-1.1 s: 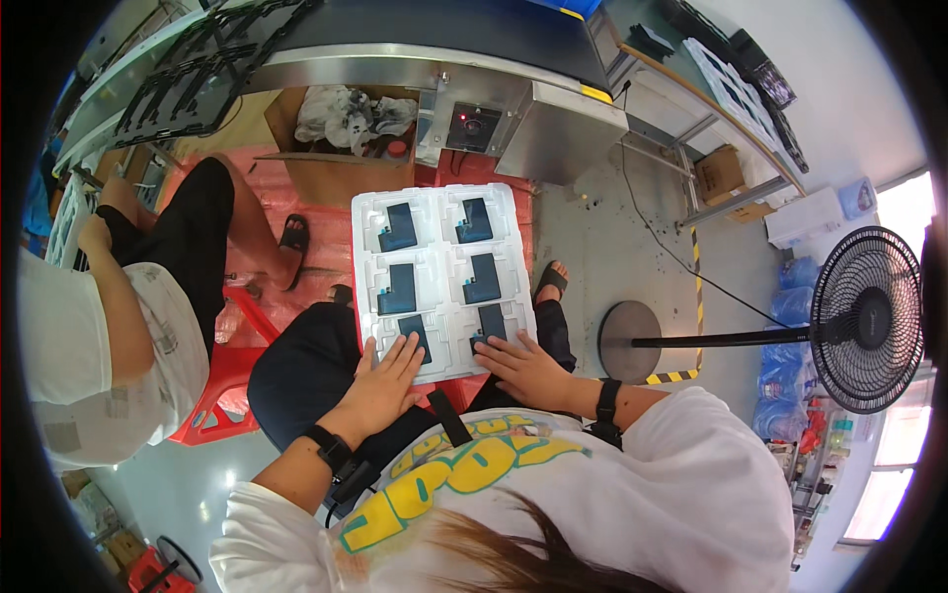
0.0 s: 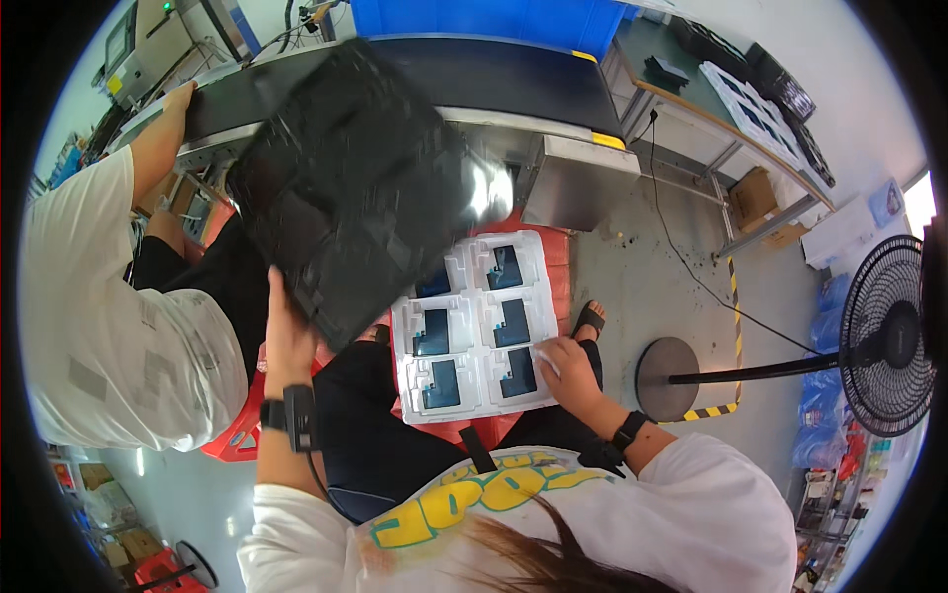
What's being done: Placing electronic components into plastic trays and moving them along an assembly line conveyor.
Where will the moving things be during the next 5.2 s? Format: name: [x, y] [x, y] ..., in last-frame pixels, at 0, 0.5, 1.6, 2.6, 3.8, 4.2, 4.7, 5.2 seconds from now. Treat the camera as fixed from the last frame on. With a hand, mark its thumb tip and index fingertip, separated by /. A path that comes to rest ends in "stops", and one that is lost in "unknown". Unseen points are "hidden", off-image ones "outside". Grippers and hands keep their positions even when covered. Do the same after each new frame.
black plastic tray: [360, 190] [440, 334] [476, 320] [474, 332] stops
blue electronic component: hidden hidden [278, 65] [278, 65] [415, 271] [421, 280] stops
blue electronic component: hidden hidden hidden [226, 71] [226, 71] [226, 71] [473, 50] [397, 155]
left hand: [283, 278]/[302, 258] [349, 347]/[363, 350] [407, 363]/[405, 372] [351, 388]/[335, 383] [341, 388]/[329, 384] stops
right hand: [539, 365]/[537, 350] [511, 312]/[512, 308] [545, 313]/[575, 312] [433, 65]/[460, 69] [426, 287]/[413, 240] [384, 120]/[396, 102] [455, 44]/[501, 45] [410, 179]/[401, 102]

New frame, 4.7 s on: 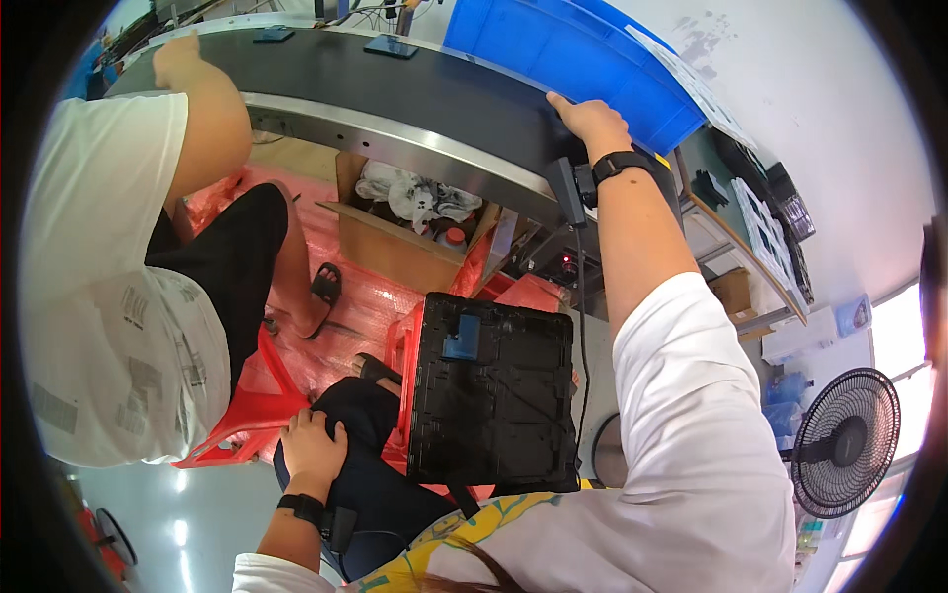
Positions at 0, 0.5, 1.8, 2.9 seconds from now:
blue electronic component: [570, 116] [515, 224] [539, 351] [539, 351]
blue electronic component: [391, 47] [391, 47] [582, 122] [472, 294]
right hand: [556, 101]/[592, 118] [513, 251]/[533, 165] [569, 106]/[593, 111] [464, 320]/[461, 244]

